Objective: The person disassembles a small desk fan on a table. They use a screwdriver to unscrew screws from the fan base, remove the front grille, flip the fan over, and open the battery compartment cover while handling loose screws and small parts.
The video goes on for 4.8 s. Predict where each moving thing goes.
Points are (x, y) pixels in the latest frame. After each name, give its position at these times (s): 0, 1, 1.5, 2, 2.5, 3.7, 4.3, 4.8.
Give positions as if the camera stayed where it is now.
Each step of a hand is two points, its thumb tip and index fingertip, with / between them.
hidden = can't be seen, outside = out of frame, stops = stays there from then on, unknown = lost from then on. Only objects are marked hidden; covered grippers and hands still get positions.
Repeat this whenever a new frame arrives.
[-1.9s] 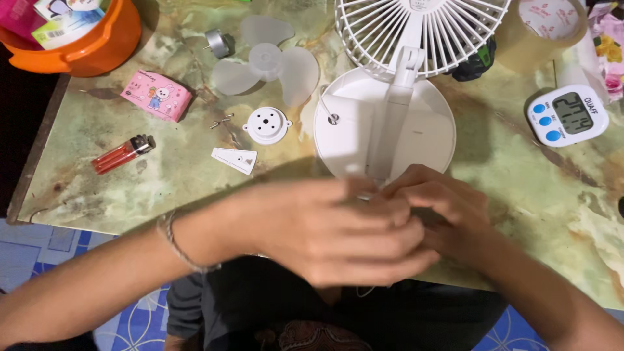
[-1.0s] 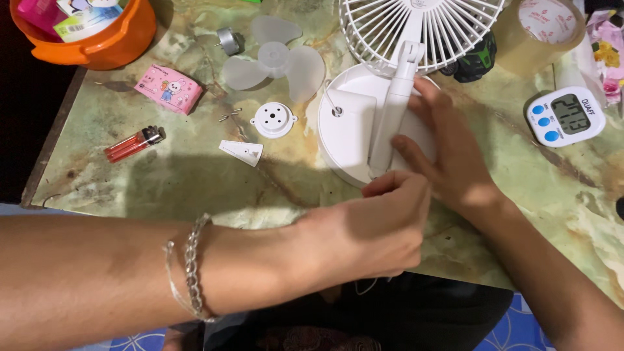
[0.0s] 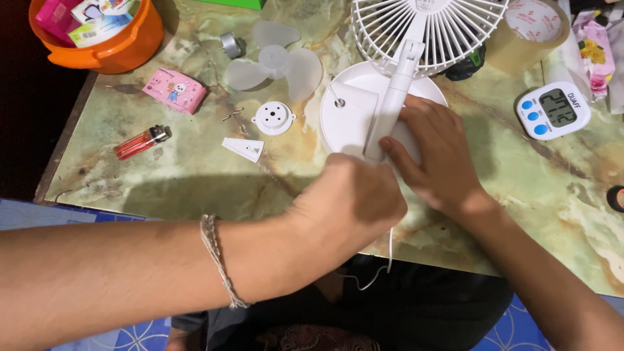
white desk fan: (403, 76) (404, 69) (404, 69) (404, 69) (404, 69) (404, 69) (404, 69) (404, 57)
small black-handled screwdriver: hidden (397, 191) (405, 194) (410, 198) hidden (417, 197) (408, 185) (400, 174)
left hand: (358, 198)/(355, 192) (346, 197)/(343, 185) (357, 185)/(358, 186) (378, 192)/(359, 193) (396, 194)/(366, 203) (394, 184)/(381, 175) (391, 192)/(366, 186) (372, 177)/(389, 96)
right hand: (384, 144)/(394, 111) (374, 188)/(379, 172) (382, 185)/(388, 175) (388, 192)/(382, 173) (374, 182)/(378, 173) (381, 189)/(387, 173) (381, 182)/(392, 164) (381, 170)/(390, 155)

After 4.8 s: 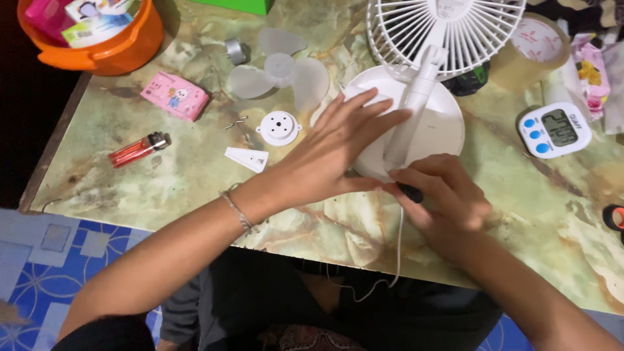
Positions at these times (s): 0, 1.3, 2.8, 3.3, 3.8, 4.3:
left hand: (379, 193)/(400, 114) (387, 192)/(415, 132) stops
right hand: (389, 186)/(400, 172) (387, 199)/(404, 181) (405, 196)/(419, 181) (405, 199)/(403, 189) (403, 206)/(432, 190) (403, 208)/(410, 195)

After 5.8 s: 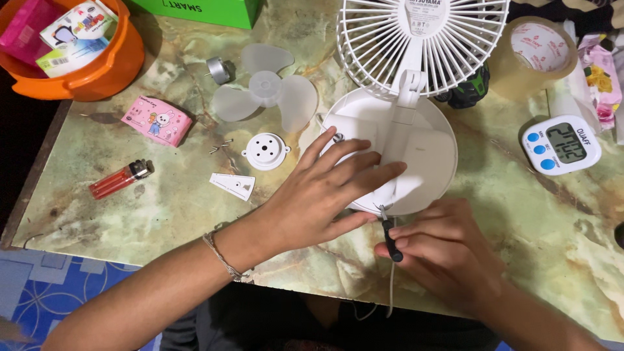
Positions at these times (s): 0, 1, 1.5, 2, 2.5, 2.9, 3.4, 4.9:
small black-handled screwdriver: (390, 237) (392, 224) (387, 228) (383, 233) (387, 231) (387, 229) (386, 233) (394, 232)
right hand: (381, 252)/(407, 245) (382, 249)/(395, 251) (372, 245)/(378, 251) (391, 247)/(398, 244) (374, 257)/(384, 260) (382, 252)/(385, 256) (377, 250)/(388, 257) (388, 246)/(400, 252)

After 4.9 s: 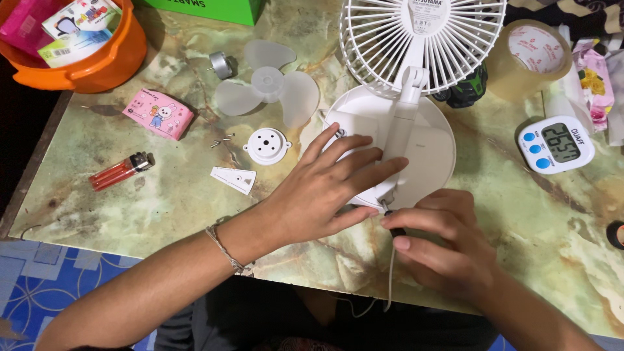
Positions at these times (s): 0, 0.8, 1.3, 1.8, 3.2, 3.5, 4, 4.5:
small black-handled screwdriver: (395, 225) (401, 224) (403, 217) (403, 216) (407, 206) (404, 213) (408, 201) (410, 209)
right hand: (389, 240)/(401, 244) (395, 229)/(421, 232) (398, 222)/(414, 232) (409, 224)/(430, 227) (415, 207)/(435, 200) (400, 223)/(423, 213) (419, 210)/(440, 203) (417, 216)/(437, 206)

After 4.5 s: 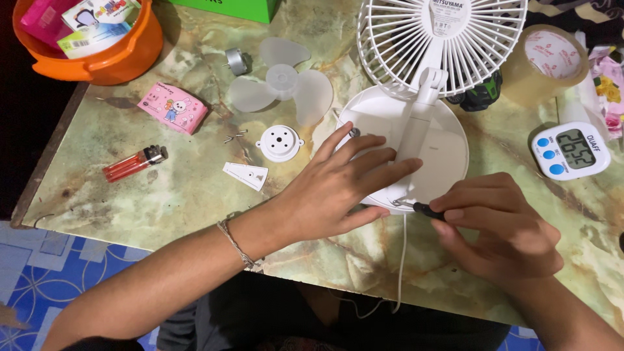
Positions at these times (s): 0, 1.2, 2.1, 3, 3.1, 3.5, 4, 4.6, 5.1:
white desk fan: (425, 100) (425, 100) (425, 100) (425, 102) (423, 102) (421, 106) (422, 103) (411, 83) (401, 69)
small black-handled screwdriver: (425, 210) (408, 214) (423, 202) (419, 210) (418, 202) (492, 164) (494, 127) hidden hidden
left hand: (382, 219)/(414, 161) (383, 217)/(414, 161) (383, 219)/(414, 161) (386, 219)/(414, 161) (390, 220)/(414, 161) (385, 186)/(393, 122) (426, 150)/(396, 113) (423, 130)/(405, 118) (423, 143)/(397, 110)
right hand: (431, 217)/(454, 208) (415, 228)/(419, 224) (433, 210)/(443, 197) (417, 217)/(442, 207) (428, 207)/(439, 197) (529, 142)/(538, 124) (478, 127)/(494, 112) (454, 139)/(461, 121) (467, 154)/(506, 92)

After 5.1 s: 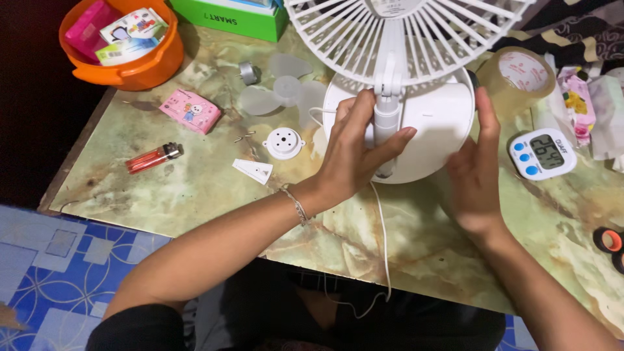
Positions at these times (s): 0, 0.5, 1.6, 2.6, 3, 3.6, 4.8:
white desk fan: (390, 68) (400, 67) (356, 85) (350, 77) (359, 75) (359, 79) (355, 84)
small black-handled screwdriver: hidden hidden (466, 160) (487, 161) (432, 173) (432, 156) (444, 155)
left hand: (411, 134)/(388, 105) (400, 127)/(392, 113) (387, 144)/(383, 130) (394, 127)/(391, 108) (401, 135)/(393, 114) (398, 136)/(389, 118) (396, 139)/(395, 114)
right hand: (450, 146)/(481, 91) (430, 148)/(485, 97) (439, 151)/(484, 91) (482, 170)/(506, 151) (438, 177)/(442, 165) (438, 165)/(447, 146) (451, 161)/(460, 144)

